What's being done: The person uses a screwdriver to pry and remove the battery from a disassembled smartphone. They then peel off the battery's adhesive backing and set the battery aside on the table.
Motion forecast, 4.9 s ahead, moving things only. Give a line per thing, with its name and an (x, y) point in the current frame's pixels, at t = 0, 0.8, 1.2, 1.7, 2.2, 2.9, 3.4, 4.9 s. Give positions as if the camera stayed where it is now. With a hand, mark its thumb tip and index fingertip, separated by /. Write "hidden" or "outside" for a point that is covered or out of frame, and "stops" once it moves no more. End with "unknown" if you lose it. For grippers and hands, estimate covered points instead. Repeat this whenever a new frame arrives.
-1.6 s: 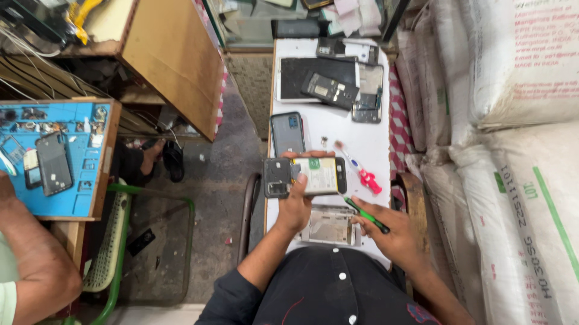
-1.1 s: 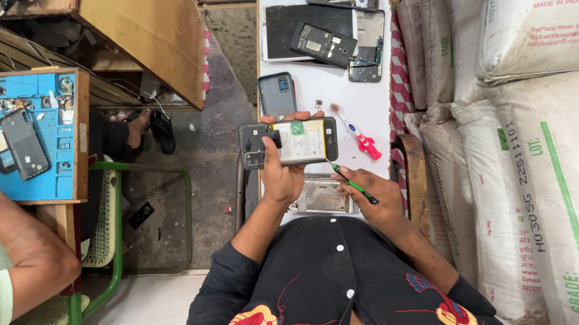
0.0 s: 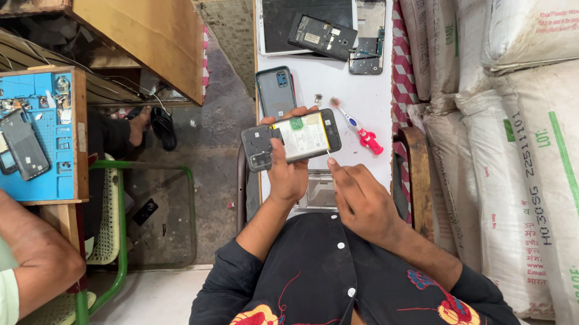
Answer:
opened black smartphone: (291, 140) (285, 138) (282, 139) (290, 137) (292, 139) (295, 145) (299, 149) (299, 150)
green and black screwdriver: (331, 158) (323, 155) (320, 156) (326, 156) (353, 185) (361, 177) (377, 169) (356, 194)
white battery with yellow edges: (302, 136) (297, 135) (295, 135) (301, 135) (303, 138) (301, 145) (304, 148) (306, 150)
left hand: (273, 140)/(277, 117) (281, 128)/(275, 115) (278, 129)/(271, 116) (306, 140)/(283, 114) (321, 159)/(291, 108) (313, 164)/(297, 120) (307, 162)/(303, 123) (313, 167)/(304, 124)
right hand: (338, 188)/(330, 159) (332, 180)/(323, 156) (333, 180)/(320, 157) (333, 179)/(325, 155) (344, 181)/(333, 161) (345, 174)/(344, 164) (360, 162)/(365, 159) (341, 197)/(344, 186)

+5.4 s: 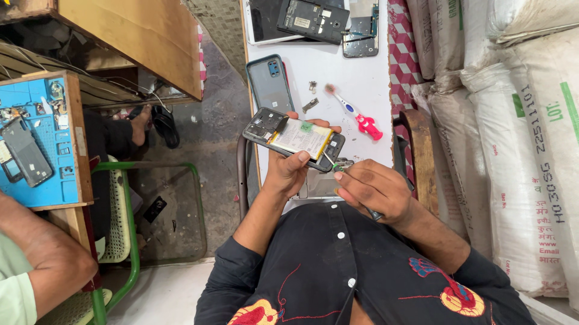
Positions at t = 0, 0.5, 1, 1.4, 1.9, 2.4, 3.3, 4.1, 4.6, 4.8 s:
opened black smartphone: (294, 139) (293, 141) (294, 141) (292, 144) (294, 147) (285, 147) (290, 151) (311, 132) (316, 118) (317, 118)
green and black screwdriver: (351, 182) (349, 183) (354, 184) (364, 180) (365, 175) (355, 174) (339, 170) (355, 156) (349, 144) (347, 144)
white battery with yellow edges: (302, 139) (301, 140) (304, 141) (302, 144) (305, 149) (298, 144) (304, 143) (321, 128) (326, 114) (327, 114)
left hand: (309, 156)/(299, 114) (309, 156)/(299, 116) (314, 156)/(300, 117) (315, 162)/(298, 120) (323, 170)/(298, 126) (321, 160)/(283, 126) (328, 176)/(287, 131) (280, 137)/(298, 114) (296, 125)/(300, 106) (298, 124)/(300, 107)
right hand: (336, 188)/(339, 176) (334, 188)/(338, 178) (341, 186)/(343, 177) (353, 183)/(346, 168) (358, 181)/(355, 173) (366, 172)/(346, 168) (348, 173)/(334, 164) (350, 160)/(344, 147) (340, 145)/(339, 137) (338, 146)/(334, 140)

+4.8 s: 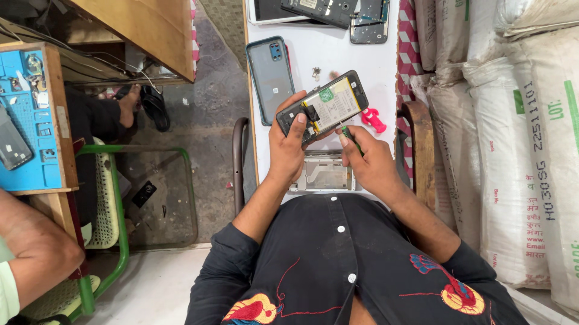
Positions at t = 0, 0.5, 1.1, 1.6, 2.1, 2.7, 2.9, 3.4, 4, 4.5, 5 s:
green and black screwdriver: (351, 137) (352, 136) (352, 136) (351, 135) (352, 136) (360, 143) (357, 147) (351, 137) (349, 131) (346, 140) (350, 149)
white battery with yellow edges: (333, 105) (334, 107) (335, 108) (333, 107) (334, 107) (331, 108) (336, 117) (334, 105) (333, 94) (344, 101) (342, 105)
left hand: (302, 115)/(304, 96) (306, 119)/(304, 100) (307, 120)/(306, 100) (304, 120)/(305, 100) (305, 121)/(304, 100) (305, 120)/(295, 95) (314, 128)/(312, 106) (308, 109)/(305, 101) (303, 106)/(296, 91) (306, 113)/(303, 96) (306, 117)/(298, 98)
right hand: (342, 139)/(338, 132) (347, 140)/(347, 133) (349, 140)/(349, 134) (348, 139)/(349, 134) (350, 140)/(350, 134) (351, 144)/(350, 136) (351, 150)/(346, 141) (345, 137)/(343, 130) (342, 131)/(338, 127) (348, 137)/(335, 142) (347, 138)/(332, 147)

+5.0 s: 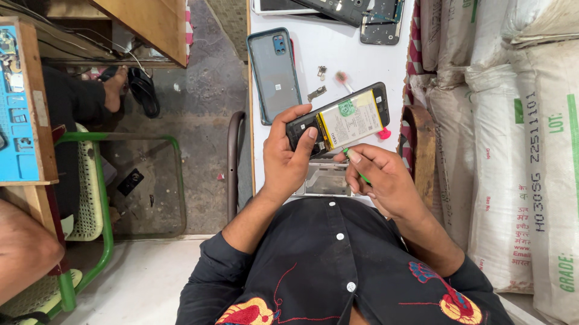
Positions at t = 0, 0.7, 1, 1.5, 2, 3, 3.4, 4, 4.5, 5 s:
opened black smartphone: (337, 121) (337, 120) (337, 121) (337, 122) (322, 118) (316, 128) (319, 127) (311, 124) (320, 142) (319, 139)
green and black screwdriver: (356, 165) (358, 167) (359, 167) (360, 169) (350, 155) (372, 150) (368, 146) (370, 152) (351, 143) (349, 158)
white battery with yellow edges: (352, 120) (352, 121) (351, 121) (352, 123) (332, 114) (327, 130) (330, 128) (322, 121) (331, 142) (329, 137)
left hand: (313, 130)/(306, 109) (314, 132)/(305, 111) (314, 133)/(306, 111) (315, 134)/(308, 112) (300, 122)/(293, 102) (294, 132)/(293, 113) (295, 132)/(294, 113) (290, 125)/(286, 101) (299, 138)/(301, 115) (298, 134)/(301, 111)
right hand: (355, 155)/(337, 161) (358, 155)/(339, 165) (359, 154)/(340, 165) (360, 154)/(342, 167) (347, 158)/(340, 152) (362, 146)/(363, 145) (364, 146)/(362, 146) (339, 175)/(354, 133) (325, 172)/(336, 123) (330, 164)/(341, 131)

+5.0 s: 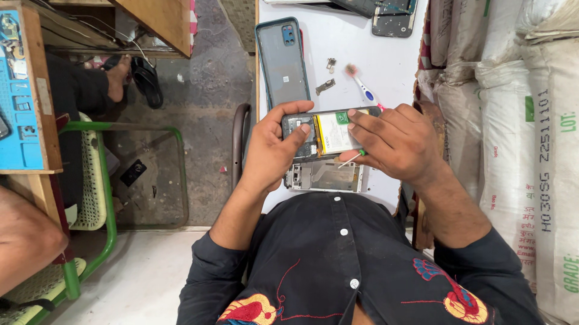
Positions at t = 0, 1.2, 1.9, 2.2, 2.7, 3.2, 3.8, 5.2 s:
opened black smartphone: (330, 134) (326, 125) (339, 130) (352, 136) (365, 154) (378, 162) (378, 150) (376, 147)
green and black screwdriver: (361, 153) (364, 123) (375, 150) (389, 177) (397, 207) (431, 206) (438, 192) (405, 212)
white battery with yellow edges: (341, 132) (333, 115) (350, 127) (365, 137) (388, 148) (404, 154) (405, 142) (406, 147)
left hand: (309, 128)/(312, 105) (304, 115)/(312, 101) (317, 129)/(318, 99) (323, 145)/(327, 109) (335, 165)/(338, 123) (341, 166)/(345, 125) (341, 154)/(348, 116) (342, 155)/(350, 121)
right hand: (341, 159)/(353, 126) (344, 128)/(351, 114) (342, 156)/(345, 109) (352, 170)/(357, 126) (379, 174)/(379, 146) (390, 187)/(370, 186) (409, 175)/(372, 166) (402, 172)/(386, 152)

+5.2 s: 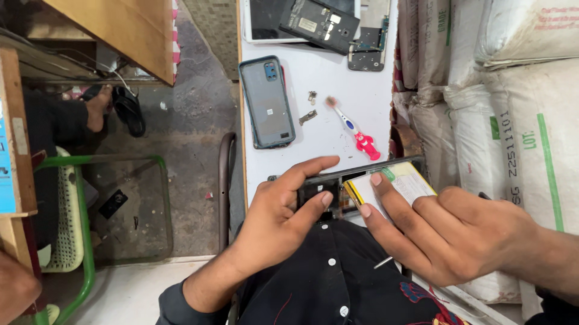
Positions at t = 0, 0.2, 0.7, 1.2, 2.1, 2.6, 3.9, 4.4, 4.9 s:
opened black smartphone: (361, 189) (360, 191) (353, 184) (347, 190) (335, 189) (350, 194) (347, 188) (345, 180) (339, 173)
green and black screwdriver: (394, 257) (398, 253) (416, 177) (389, 141) (391, 175) (392, 264) (410, 266) (403, 261) (403, 228)
white battery with yellow edges: (390, 190) (390, 188) (366, 153) (365, 149) (355, 165) (375, 204) (380, 210) (372, 206) (363, 186)
left hand: (328, 198)/(334, 162) (329, 195)/(333, 159) (316, 172)/(327, 148) (309, 174)/(322, 147) (308, 177)/(317, 152) (308, 201)/(314, 174) (305, 213)/(308, 188) (307, 216)/(305, 201) (300, 194)/(304, 174)
right hand: (387, 215)/(371, 196) (400, 209)/(383, 189) (387, 171)/(374, 146) (397, 142)/(355, 119) (364, 178)/(372, 156) (390, 213)/(385, 214) (402, 214)/(398, 208) (394, 212)/(391, 200) (397, 191)/(385, 173)

